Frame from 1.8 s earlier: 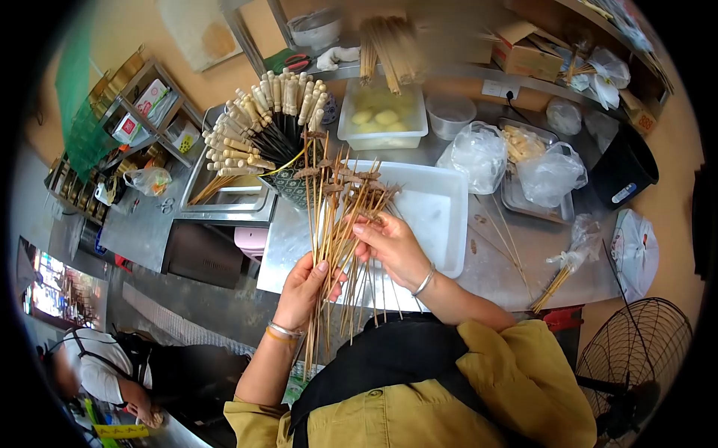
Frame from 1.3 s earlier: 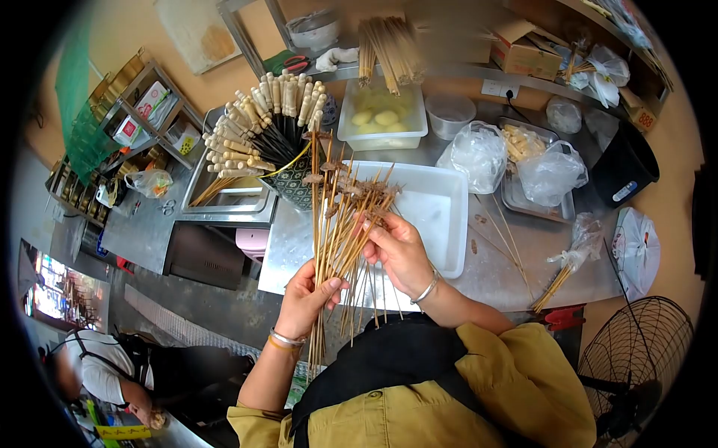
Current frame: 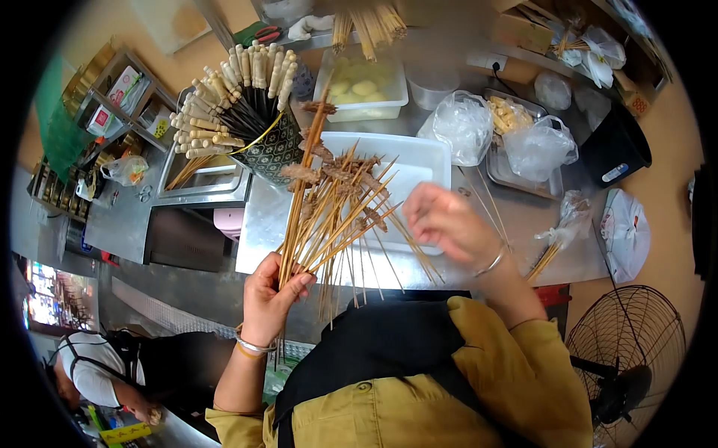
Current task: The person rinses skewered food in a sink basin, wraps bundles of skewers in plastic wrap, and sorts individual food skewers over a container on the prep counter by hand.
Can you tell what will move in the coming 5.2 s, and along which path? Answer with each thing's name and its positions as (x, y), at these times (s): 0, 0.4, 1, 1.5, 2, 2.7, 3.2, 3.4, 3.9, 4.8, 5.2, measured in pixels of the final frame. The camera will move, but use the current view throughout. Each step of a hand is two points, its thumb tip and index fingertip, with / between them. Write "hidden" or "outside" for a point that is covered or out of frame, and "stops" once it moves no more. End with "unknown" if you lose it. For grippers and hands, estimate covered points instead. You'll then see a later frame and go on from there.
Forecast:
bunch of bamboo meat skewers: (305, 233) (315, 232) (319, 236) (314, 239) (336, 246) (328, 250) (322, 257) (326, 259) (324, 256) (308, 253) (299, 251)
left hand: (307, 275)/(299, 275) (314, 277)/(302, 279) (321, 279)/(317, 276) (319, 273)/(317, 272) (326, 280)/(332, 283) (328, 293)/(323, 287) (322, 297)/(322, 290) (323, 293)/(329, 289) (327, 289)/(331, 288) (303, 304)/(310, 317) (295, 295)/(301, 311)
right hand: (420, 217)/(416, 208) (394, 222)/(386, 219) (393, 247)/(384, 238) (436, 204)/(429, 204) (379, 250)/(378, 249) (422, 210)/(404, 216) (400, 240)/(400, 238) (383, 263)/(386, 245) (386, 253)/(391, 244) (384, 190)/(374, 205) (364, 221)/(354, 220)

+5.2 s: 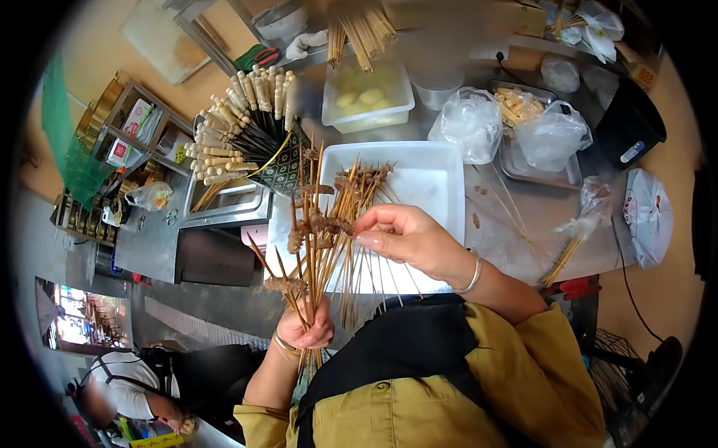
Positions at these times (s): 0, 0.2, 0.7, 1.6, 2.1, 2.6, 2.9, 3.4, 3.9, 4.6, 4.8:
bunch of bamboo meat skewers: (310, 267) (317, 266) (310, 261) (322, 291) (339, 304) (349, 292) (358, 285) (372, 288) (344, 283) (318, 278) (320, 279)
left hand: (308, 308)/(314, 322) (312, 307)/(320, 322) (310, 295)/(322, 299) (315, 326)/(322, 323) (323, 328)/(328, 329) (331, 318)/(338, 323) (337, 313)/(342, 320) (355, 314)/(356, 322) (323, 314)/(322, 318) (281, 303)/(280, 298) (285, 301)/(282, 291)
right hand: (361, 237)/(354, 236) (349, 233)/(345, 229) (355, 231)/(350, 232) (339, 271)/(328, 264) (354, 255)/(338, 253) (391, 215)/(380, 214) (429, 207)/(419, 211) (389, 278)/(377, 262) (455, 196)/(437, 190) (416, 241)/(406, 218) (415, 240)/(415, 227)

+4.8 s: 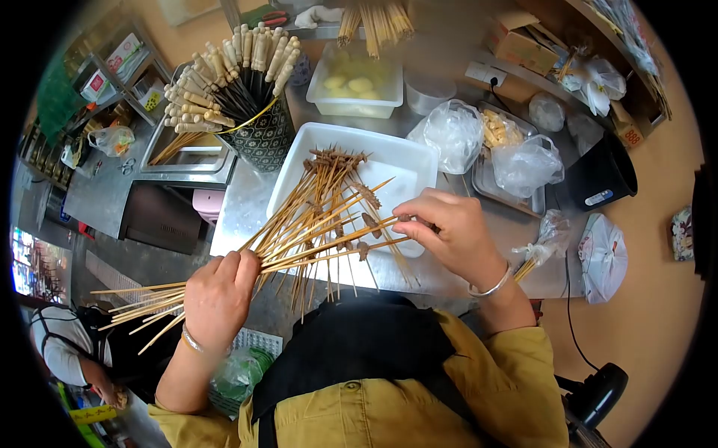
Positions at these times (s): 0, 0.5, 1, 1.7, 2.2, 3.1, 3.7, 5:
bunch of bamboo meat skewers: (289, 253) (286, 249) (270, 227) (301, 216) (306, 215) (243, 208) (283, 205) (223, 217)
left hand: (247, 272)/(246, 260) (241, 270)/(238, 262) (257, 257)/(268, 268) (296, 249)/(299, 245) (294, 248)/(301, 242) (249, 247)/(255, 244) (283, 239)/(285, 237) (219, 263)/(234, 269)
right hand: (402, 227)/(404, 215) (429, 196)/(433, 196) (379, 220)/(369, 222) (316, 229)/(320, 242) (331, 217)/(332, 227) (336, 167)/(341, 174) (308, 194)/(302, 193) (314, 166)/(317, 172)

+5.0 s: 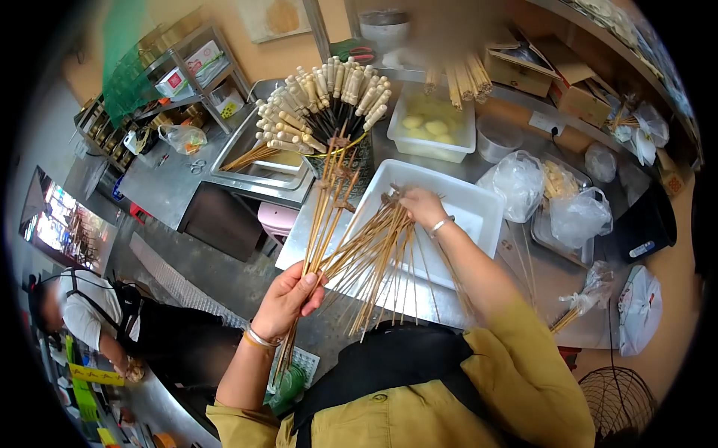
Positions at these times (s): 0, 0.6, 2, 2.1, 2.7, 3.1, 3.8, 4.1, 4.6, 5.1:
bunch of bamboo meat skewers: (322, 233) (383, 234) (388, 249) (387, 249) (388, 246) (391, 248) (395, 249) (392, 255) (399, 244) (492, 179)
left hand: (312, 273)/(324, 281) (355, 271)/(365, 283) (352, 287)/(376, 301) (352, 286)/(378, 288) (371, 294)/(361, 246) (370, 294)/(373, 264) (376, 293)/(376, 263) (372, 309)/(385, 293) (373, 291)/(376, 307) (255, 273)/(263, 286)
right hand: (396, 201)/(398, 207) (393, 232)/(391, 237) (402, 232)/(396, 229) (400, 232)/(398, 231) (404, 232)/(409, 232) (404, 233)/(408, 235) (400, 232)/(392, 231) (395, 240)/(381, 247) (401, 223)/(391, 229) (531, 143)/(517, 150)

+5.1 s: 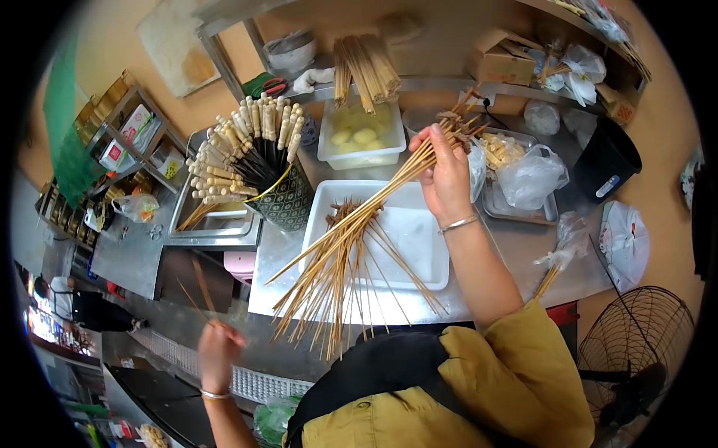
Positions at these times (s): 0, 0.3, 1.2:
bunch of bamboo meat skewers: (390, 186) (339, 255) (346, 270)
pair of bare bamboo skewers: (206, 305) (211, 299) (288, 251)
left hand: (219, 327)/(230, 336) (223, 316)/(232, 315) (288, 269)/(303, 274)
right hand: (439, 129)/(426, 142) (345, 199)/(345, 209) (389, 201)/(386, 211)

